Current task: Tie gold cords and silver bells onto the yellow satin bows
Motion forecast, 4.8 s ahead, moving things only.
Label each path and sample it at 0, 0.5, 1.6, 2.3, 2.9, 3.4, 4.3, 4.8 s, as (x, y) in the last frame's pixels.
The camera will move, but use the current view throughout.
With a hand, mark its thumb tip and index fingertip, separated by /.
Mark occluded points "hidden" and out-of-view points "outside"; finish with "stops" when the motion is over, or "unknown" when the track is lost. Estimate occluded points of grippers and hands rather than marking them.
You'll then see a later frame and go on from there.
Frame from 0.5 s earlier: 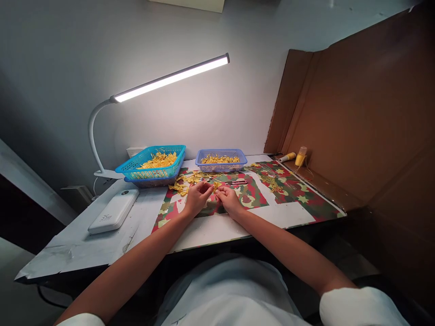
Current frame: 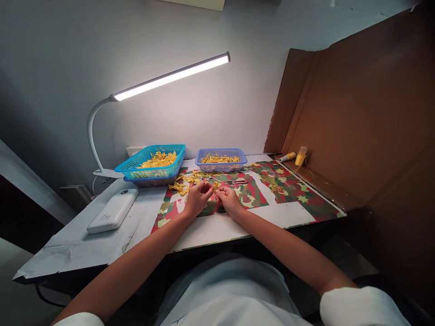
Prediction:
yellow satin bow: (215, 187) (216, 185) (216, 186) (211, 191) (213, 193) (216, 192) (216, 199) (215, 200)
thin gold cord: hidden hidden hidden (213, 189) (215, 189) (217, 187) (227, 168) (233, 168)
left hand: (214, 188)/(211, 192) (215, 185)/(214, 191) (215, 189)/(209, 196) (211, 189)/(208, 195) (212, 192)/(211, 196) (212, 196)/(211, 199) (219, 199)/(208, 202) (216, 202)/(211, 205)
right hand: (214, 190)/(217, 193) (214, 188)/(216, 191) (220, 184)/(221, 184) (216, 188)/(213, 187) (215, 189)/(214, 190) (218, 181)/(221, 184) (236, 137)/(242, 137) (245, 136)/(251, 136)

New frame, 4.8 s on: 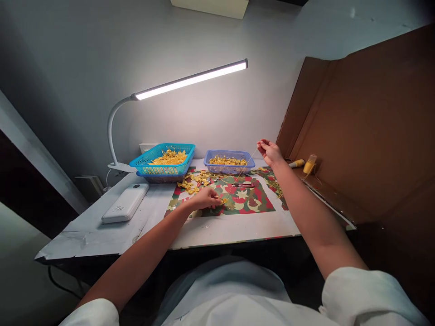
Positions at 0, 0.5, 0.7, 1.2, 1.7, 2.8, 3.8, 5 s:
yellow satin bow: (222, 201) (217, 197) (218, 198) (227, 199) (227, 210) (209, 197) (213, 198) (213, 197)
thin gold cord: (241, 171) (232, 175) (231, 174) (233, 163) (229, 173) (215, 180) (219, 183) (217, 180)
left hand: (222, 204)/(217, 206) (222, 192)/(214, 197) (223, 196)/(216, 201) (230, 184)/(230, 178) (224, 168)/(223, 180) (218, 171)/(217, 179) (221, 182)/(219, 195) (215, 171)/(215, 174)
right hand: (256, 140)/(262, 141) (243, 150)/(246, 150) (242, 149)/(245, 149) (244, 130)/(246, 129) (235, 129)/(236, 130) (222, 177)/(219, 178) (220, 178)/(219, 174) (218, 179)/(220, 181)

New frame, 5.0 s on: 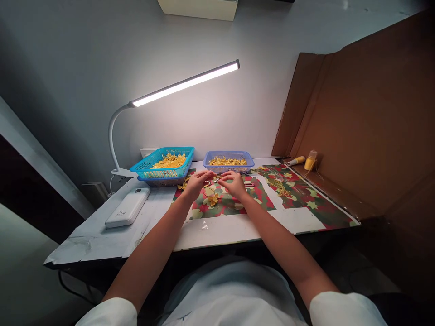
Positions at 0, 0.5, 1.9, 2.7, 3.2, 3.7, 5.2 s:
yellow satin bow: (213, 198) (213, 198) (220, 199) (220, 190) (221, 197) (222, 199) (223, 196)
thin gold cord: (216, 181) (223, 178) (227, 178) (228, 176) (230, 183) stops
left hand: (214, 173)/(214, 175) (217, 185)/(211, 191) (225, 185)/(224, 184) (222, 192)/(223, 193) (228, 189)/(229, 188) (231, 194)/(231, 198) (227, 194)/(231, 192)
right hand: (217, 180)/(220, 182) (231, 166)/(230, 169) (231, 164)/(232, 169) (231, 165)/(232, 170) (232, 176)/(231, 181) (236, 176)/(234, 180) (237, 179)/(235, 182)

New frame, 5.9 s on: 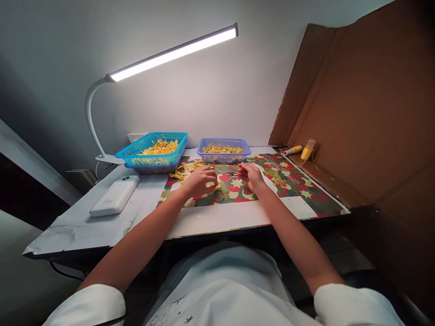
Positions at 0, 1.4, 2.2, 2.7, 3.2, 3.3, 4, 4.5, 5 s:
thin gold cord: (229, 177) (221, 186) (222, 186) (220, 188) (217, 188) (216, 187) (214, 182) stops
left hand: (217, 185)/(217, 188) (211, 187)/(212, 191) (219, 191)/(217, 192) (214, 189)/(212, 191) (209, 187)/(206, 188) (209, 186)/(208, 186) (215, 187)/(213, 189) (213, 190)/(214, 190) (213, 191)/(215, 187)
right hand: (239, 162)/(239, 166) (222, 186)/(223, 190) (221, 187)/(222, 191) (222, 187)/(224, 191) (220, 188)/(221, 192) (218, 187)/(219, 191) (216, 180)/(218, 186) stops

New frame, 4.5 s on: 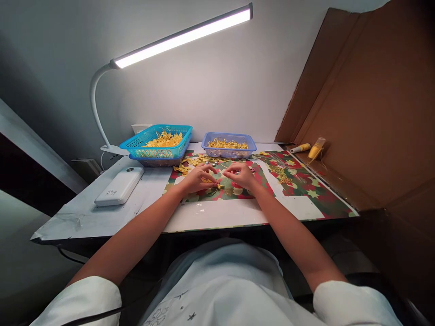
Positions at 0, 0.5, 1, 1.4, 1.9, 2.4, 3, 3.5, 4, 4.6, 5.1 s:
thin gold cord: (221, 176) (221, 176) (220, 175) (222, 174) (223, 172) (226, 170) (228, 169) (229, 168) (232, 169) (231, 178) hidden
red-handled thread snips: (249, 169) (249, 169) (249, 169) (249, 169) (249, 169) (249, 169) (249, 169) (249, 169) (249, 169) (242, 168) (235, 174)
right hand: (223, 173)/(225, 177) (222, 174)/(223, 178) (221, 173)/(223, 177) (225, 170)/(227, 175) (227, 168)/(229, 172) (232, 164)/(233, 168) (238, 160)/(238, 164) (239, 160)/(239, 163) (243, 160)/(243, 163) (243, 172)/(245, 170) (237, 174)/(239, 179)

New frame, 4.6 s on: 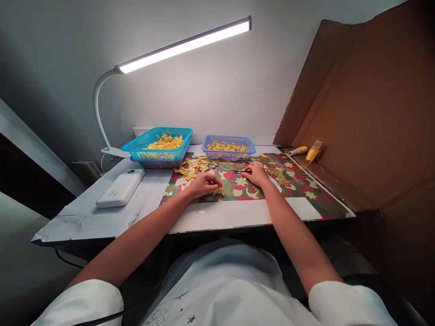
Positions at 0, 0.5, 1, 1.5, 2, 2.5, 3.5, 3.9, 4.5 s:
yellow satin bow: (220, 190) (223, 187) (223, 185) (224, 185) (225, 185) (224, 187) (227, 184) (228, 182) (229, 178)
red-handled thread snips: (242, 170) (235, 176) (236, 184) (234, 183) (234, 182) (248, 176) (256, 180) stops
left hand: (217, 186)/(221, 188) (223, 190)/(224, 186) (223, 191)/(225, 183) (223, 192)/(227, 183) (224, 192)/(227, 183) (220, 179)/(220, 176) (223, 183)/(220, 189) (229, 186)/(224, 188) (225, 179)/(221, 187)
right hand: (242, 174)/(244, 172) (237, 176)/(239, 181) (234, 184)/(241, 190) (234, 180)/(242, 189) (233, 180)/(242, 189) (246, 175)/(249, 180) (230, 185)/(234, 190) (231, 182)/(238, 189) (232, 179)/(238, 187)

